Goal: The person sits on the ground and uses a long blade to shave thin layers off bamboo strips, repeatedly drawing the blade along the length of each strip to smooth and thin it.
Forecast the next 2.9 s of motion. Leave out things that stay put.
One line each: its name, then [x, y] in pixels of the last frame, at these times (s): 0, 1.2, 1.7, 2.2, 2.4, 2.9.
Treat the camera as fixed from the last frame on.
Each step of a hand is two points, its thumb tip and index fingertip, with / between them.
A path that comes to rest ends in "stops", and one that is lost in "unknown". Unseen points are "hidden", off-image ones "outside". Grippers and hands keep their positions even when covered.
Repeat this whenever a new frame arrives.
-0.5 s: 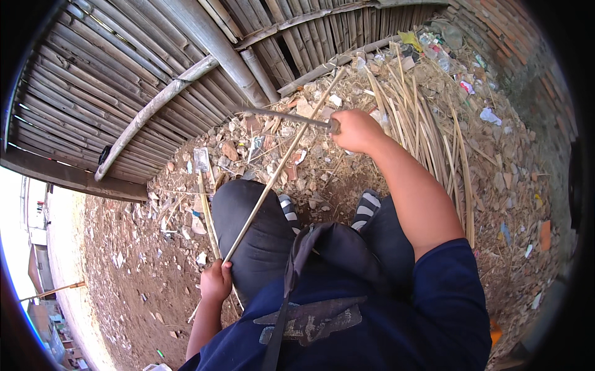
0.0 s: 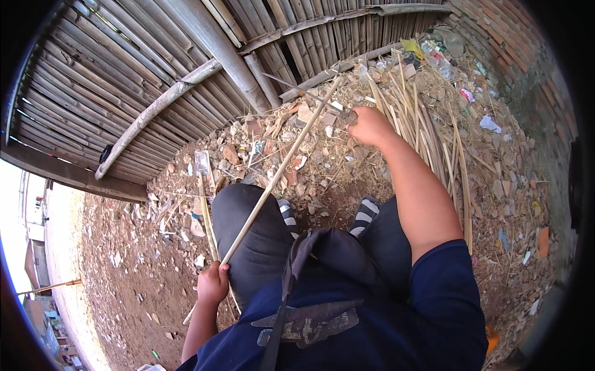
long steel machete: [313, 96] [297, 122] [296, 125] [310, 104] [281, 141] [271, 160]
right hand: [351, 129]/[350, 122] [344, 144]/[339, 137] [348, 143]/[340, 134] [350, 130]/[348, 123] [336, 143]/[335, 138] [320, 147]/[320, 140]

